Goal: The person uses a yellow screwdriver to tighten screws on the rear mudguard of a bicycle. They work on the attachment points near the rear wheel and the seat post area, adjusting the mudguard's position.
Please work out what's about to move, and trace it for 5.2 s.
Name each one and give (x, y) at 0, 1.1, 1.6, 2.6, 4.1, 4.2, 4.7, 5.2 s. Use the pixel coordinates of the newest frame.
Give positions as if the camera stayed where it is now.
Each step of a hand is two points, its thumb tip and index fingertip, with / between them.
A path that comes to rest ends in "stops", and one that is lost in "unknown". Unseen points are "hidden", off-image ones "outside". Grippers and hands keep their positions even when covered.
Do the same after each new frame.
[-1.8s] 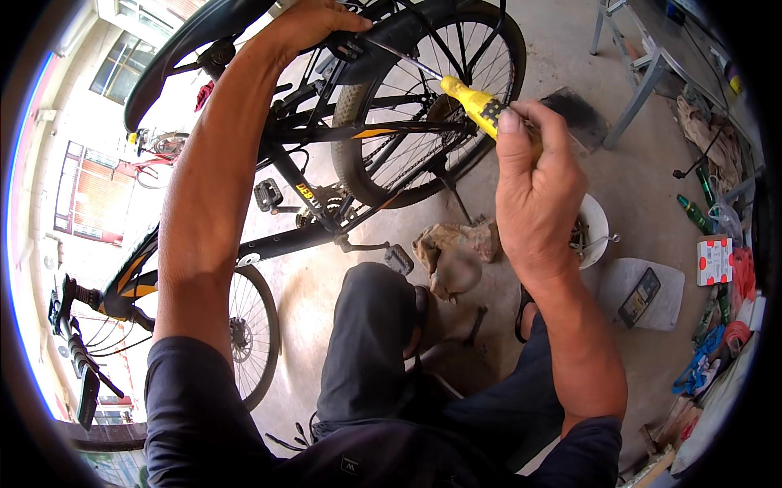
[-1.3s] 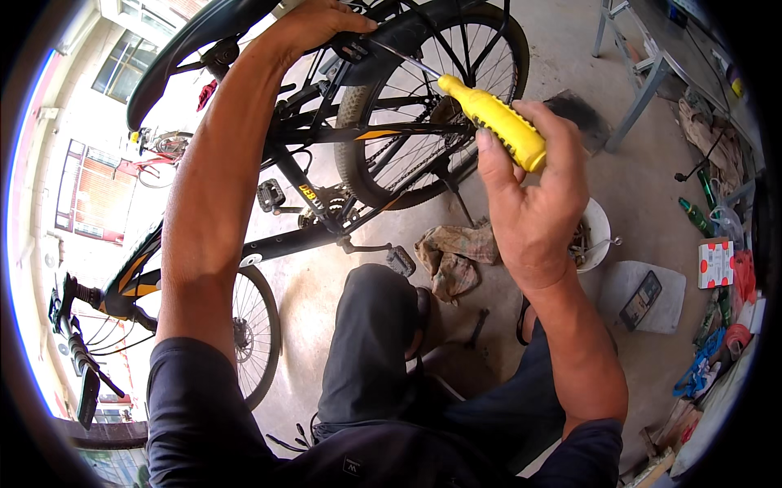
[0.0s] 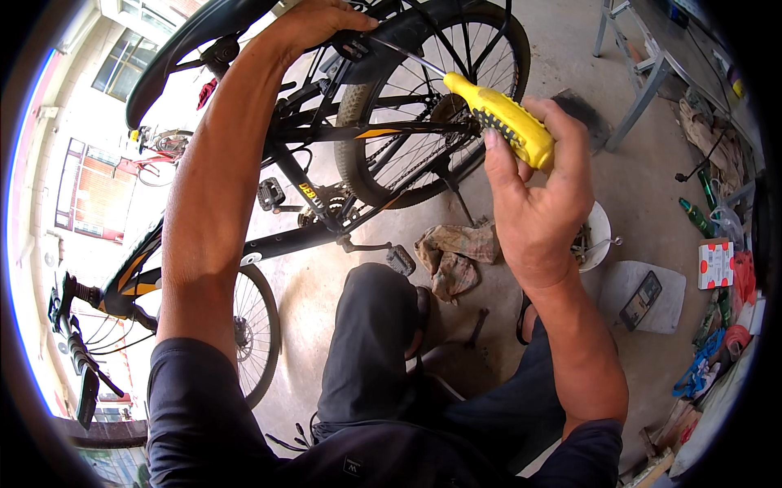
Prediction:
right hand: (493, 134)/(528, 103) (494, 125)/(519, 113) (484, 135)/(521, 106) (492, 130)/(530, 100) (494, 132)/(522, 102) (502, 131)/(532, 100) (505, 137)/(536, 103) (523, 135)/(544, 102)

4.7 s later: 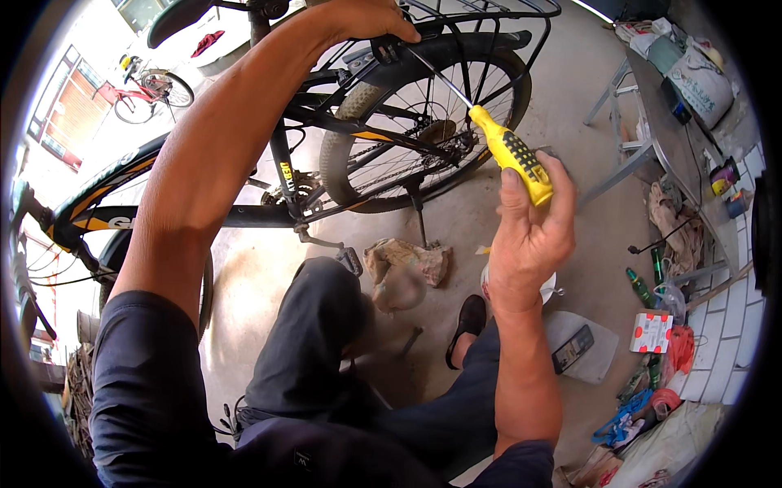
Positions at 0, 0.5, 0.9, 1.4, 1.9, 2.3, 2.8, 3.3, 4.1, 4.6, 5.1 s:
yellow screwdriver: (496, 135) (499, 141) (503, 138) (490, 141) (485, 151) (477, 151) (470, 151) (478, 154) (474, 155) stops
left hand: (415, 42)/(396, 40) (416, 42)/(400, 39) (413, 39)/(396, 36) (412, 40)/(392, 36) (407, 41)/(387, 40) (398, 34)/(376, 33) (399, 35)/(377, 35) (401, 38)/(380, 39) (401, 37)/(381, 37) (401, 36)/(381, 36) (394, 35)/(378, 35)
right hand: (503, 177)/(538, 157) (517, 180)/(542, 158) (512, 181)/(550, 159) (495, 180)/(524, 157) (490, 179)/(527, 156) (475, 184)/(510, 150) (479, 170)/(489, 162) (476, 188)/(505, 169) (469, 186)/(497, 163) (469, 182)/(501, 162) (467, 179)/(490, 168)

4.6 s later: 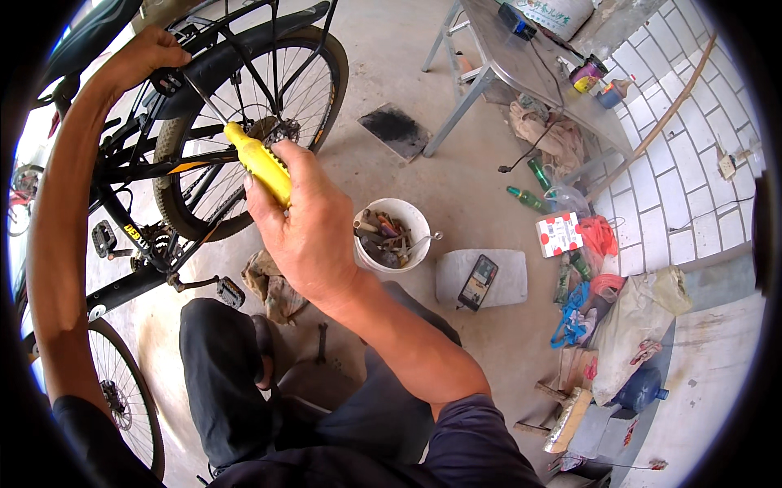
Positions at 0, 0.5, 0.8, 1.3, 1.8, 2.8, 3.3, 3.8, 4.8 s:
right hand: (256, 181)/(279, 148) (254, 179)/(281, 155) (263, 180)/(290, 145) (272, 164)/(275, 160) (269, 189)/(296, 150) (247, 194)/(268, 169) (266, 181)/(292, 142) (285, 154)/(273, 170) (258, 184)/(273, 166)

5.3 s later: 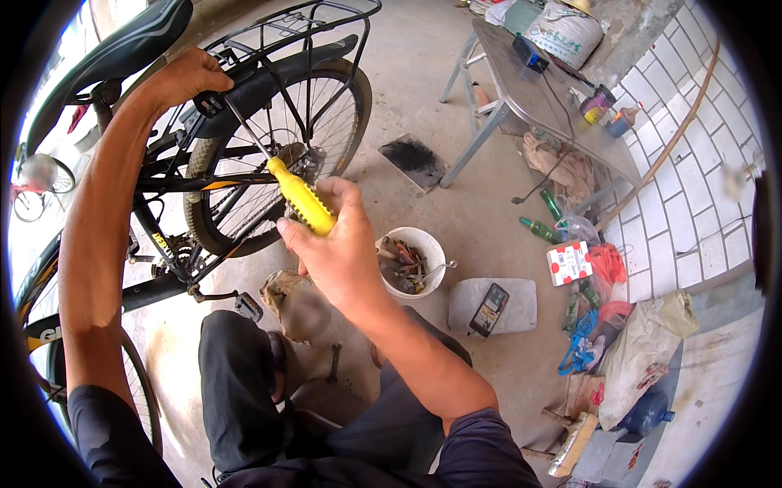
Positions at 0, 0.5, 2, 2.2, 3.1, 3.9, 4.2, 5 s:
right hand: (290, 214)/(318, 187) (293, 210)/(316, 195) (322, 187)/(303, 198) (296, 199)/(306, 194) (311, 190)/(297, 196) (288, 207)/(306, 198) (295, 197)/(290, 208) (296, 210)/(319, 190)

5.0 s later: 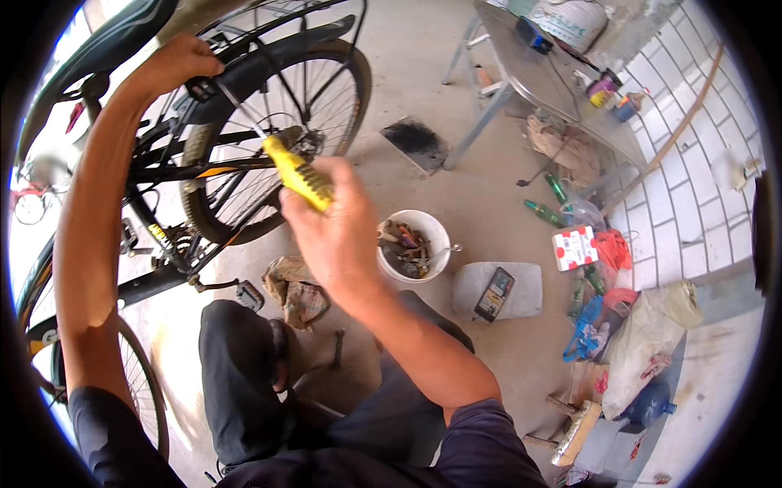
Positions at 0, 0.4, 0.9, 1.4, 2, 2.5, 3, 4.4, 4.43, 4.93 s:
left hand: (220, 69)/(209, 72) (228, 67)/(217, 70) (228, 67)/(217, 70) (228, 68)/(216, 72) (228, 66)/(216, 67) (219, 64)/(213, 65) (222, 69)/(211, 75) (222, 67)/(212, 70) (220, 67)/(209, 68) (242, 65)/(227, 61)
right hand: (292, 194)/(316, 172) (295, 181)/(296, 192) (308, 173)/(300, 183) (303, 182)/(322, 151) (308, 170)/(312, 164) (284, 197)/(301, 155) (290, 180)/(303, 166) (285, 189)/(305, 155) (285, 189)/(305, 152) (297, 186)/(311, 147)

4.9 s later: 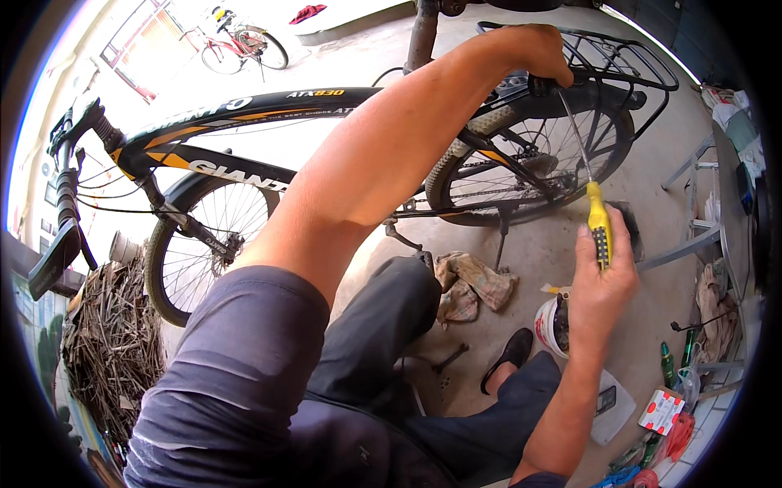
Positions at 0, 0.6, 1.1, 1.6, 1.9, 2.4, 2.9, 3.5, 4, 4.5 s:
left hand: (563, 85)/(544, 69) (555, 84)/(537, 74) (555, 84)/(536, 73) (546, 72)/(527, 67) (554, 77)/(539, 71) (554, 78)/(538, 72) (556, 78)/(537, 67) (552, 76)/(538, 67) (551, 76)/(537, 69) (565, 78)/(539, 68)

